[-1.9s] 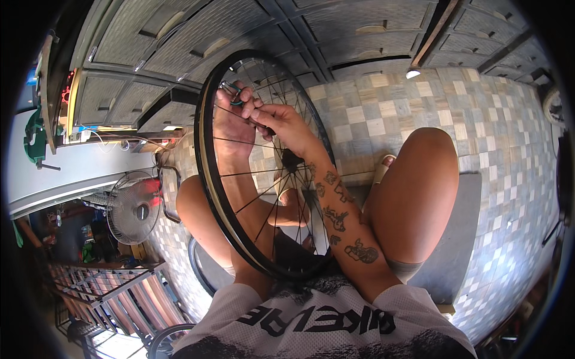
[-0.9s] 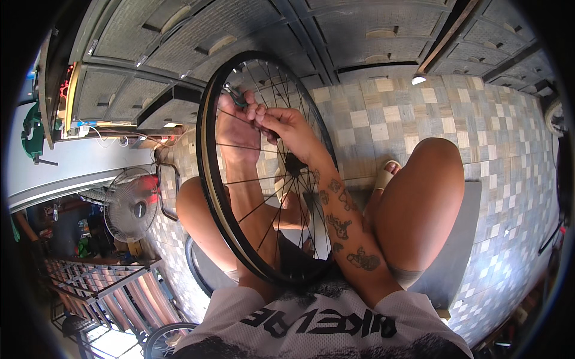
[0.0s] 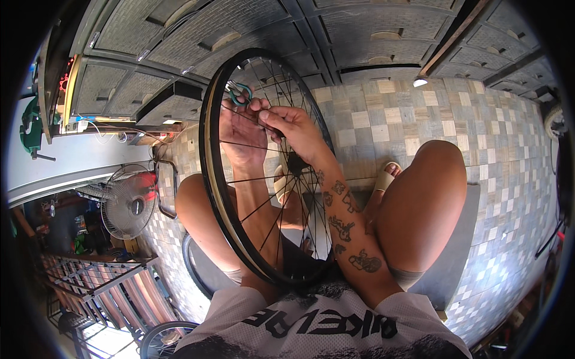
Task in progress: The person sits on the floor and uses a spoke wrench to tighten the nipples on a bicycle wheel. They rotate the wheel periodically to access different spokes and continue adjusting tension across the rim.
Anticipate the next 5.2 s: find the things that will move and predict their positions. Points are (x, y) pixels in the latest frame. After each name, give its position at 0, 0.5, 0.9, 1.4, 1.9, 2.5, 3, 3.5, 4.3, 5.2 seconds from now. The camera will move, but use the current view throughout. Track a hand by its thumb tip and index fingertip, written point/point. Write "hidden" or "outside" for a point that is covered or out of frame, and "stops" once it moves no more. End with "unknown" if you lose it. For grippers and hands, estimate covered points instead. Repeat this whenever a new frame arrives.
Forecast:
black spoked bicycle wheel: (270, 166) (271, 166) (270, 166) (269, 167) (272, 171) (278, 168) (273, 171) (287, 166) (297, 159) (297, 159)
green spoke wrench: (238, 93) (239, 91) (240, 90) (242, 92) (242, 97) (248, 88) (224, 99) (249, 84) (297, 62) (300, 59)
left hand: (220, 102)/(242, 94) (234, 96)/(243, 85) (237, 93)/(244, 86) (241, 92)/(241, 82) (236, 95)/(244, 92) (248, 88)/(249, 86) (229, 98)/(227, 98) (268, 54)/(277, 60) (297, 57)/(294, 61) (298, 51)/(304, 62)
right hand: (262, 113)/(259, 123) (264, 114)/(261, 126) (265, 112)/(261, 124) (265, 111)/(260, 121) (265, 118)/(268, 131) (278, 104)/(277, 106) (257, 132)/(270, 137) (283, 88)/(284, 109) (305, 88)/(303, 108) (304, 87)/(302, 109)

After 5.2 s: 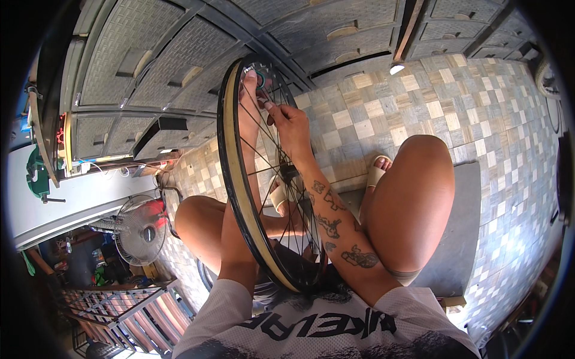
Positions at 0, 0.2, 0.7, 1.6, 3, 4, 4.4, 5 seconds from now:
black spoked bicycle wheel: (273, 173) (273, 173) (267, 175) (272, 180) (266, 176) (262, 177) stops
green spoke wrench: (257, 79) (256, 78) (246, 83) (253, 86) (245, 83) (241, 90) stops
left hand: (252, 73)/(262, 80) (249, 71)/(274, 72) (234, 86)/(249, 83) (243, 87)/(258, 89) (236, 85)/(250, 84) (223, 92)/(247, 84) stops
right hand: (268, 104)/(272, 124) (270, 106)/(273, 123) (265, 111)/(271, 127) (274, 114)/(276, 133) (268, 113)/(273, 132) (264, 114)/(269, 134) stops

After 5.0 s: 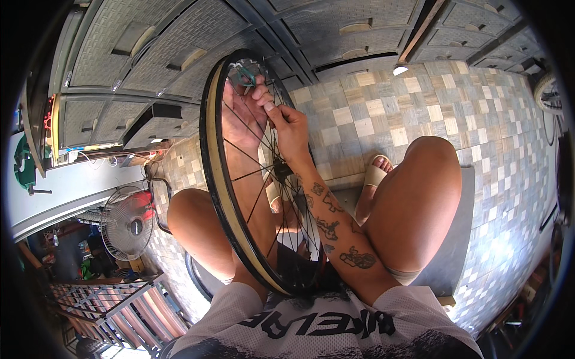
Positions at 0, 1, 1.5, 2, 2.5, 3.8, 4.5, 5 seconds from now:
black spoked bicycle wheel: (264, 171) (265, 176) (262, 173) (260, 175) (254, 179) (253, 178) (256, 182) (254, 177)
green spoke wrench: (244, 77) (242, 89) (225, 97) (229, 105) (218, 99) (213, 99) (219, 100) (220, 99)
left hand: (229, 79)/(252, 75) (233, 89)/(241, 98) (208, 96)/(218, 89) (215, 105)/(217, 88) (207, 106)/(219, 84) (205, 110)/(213, 84) (229, 98)/(235, 88) (202, 109)/(219, 97)
right hand: (267, 105)/(272, 127) (263, 114)/(268, 134) (268, 103)/(269, 118) (252, 112)/(250, 131) (240, 116)/(247, 139) (238, 121)/(244, 139) (242, 129)/(247, 138) (241, 126)/(248, 135)

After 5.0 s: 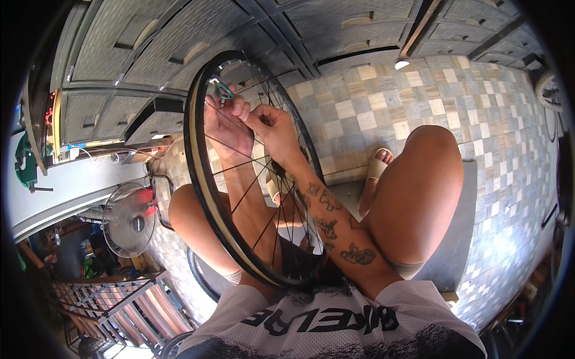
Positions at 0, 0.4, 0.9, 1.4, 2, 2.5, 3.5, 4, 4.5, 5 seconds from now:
left hand: (204, 100)/(222, 89) (231, 87)/(239, 80) (235, 86)/(239, 80) (221, 88)/(238, 75) (221, 88)/(240, 79) (216, 92)/(222, 75) (213, 91)/(229, 84) (225, 88)/(230, 79) (231, 85)/(239, 79) (217, 89)/(231, 80)

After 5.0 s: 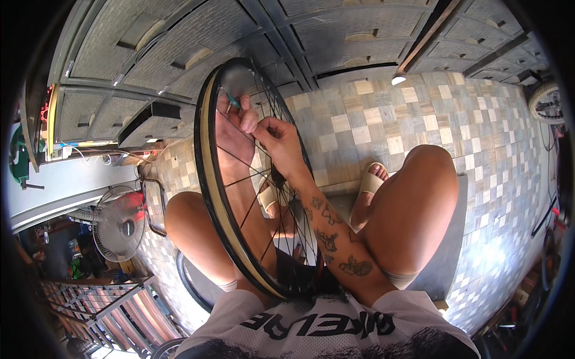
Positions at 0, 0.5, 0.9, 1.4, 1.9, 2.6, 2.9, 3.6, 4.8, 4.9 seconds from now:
black spoked bicycle wheel: (259, 178) (258, 178) (258, 178) (258, 178) (257, 181) (264, 183) (268, 184) (270, 176) stops
green spoke wrench: (231, 100) (228, 102) (229, 100) (232, 98) (225, 102) (228, 113) (230, 118) (256, 83) (247, 86) (248, 86)
left hand: (221, 99)/(235, 91) (214, 102)/(228, 89) (213, 101)/(231, 91) (223, 103)/(232, 94) (225, 102)/(225, 99) (201, 145)/(214, 126) (210, 129)/(221, 103) (247, 81)/(256, 74) (241, 86)/(245, 75) (242, 86)/(244, 75)
right hand: (252, 129)/(254, 137) (252, 130)/(254, 137) (253, 130)/(254, 137) (255, 123)/(259, 142) (260, 119)/(260, 138) (267, 121)/(264, 134) (255, 128)/(261, 151) (267, 108)/(277, 135) (265, 106)/(271, 130) (265, 106)/(271, 130)

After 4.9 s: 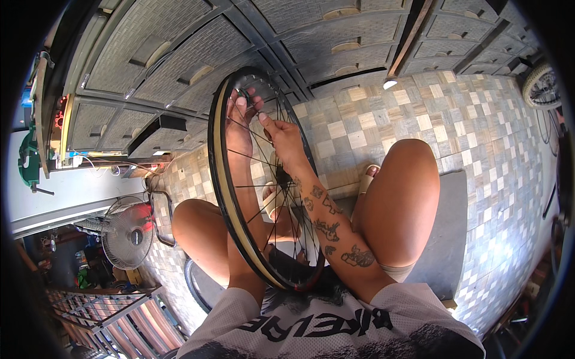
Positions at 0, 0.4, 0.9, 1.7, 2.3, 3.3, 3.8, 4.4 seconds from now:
left hand: (240, 98)/(242, 88) (243, 96)/(246, 86) (231, 100)/(244, 85) (235, 105)/(243, 87) (235, 100)/(247, 95) (244, 95)/(254, 92) (230, 99)/(247, 99) (233, 98)/(244, 96)

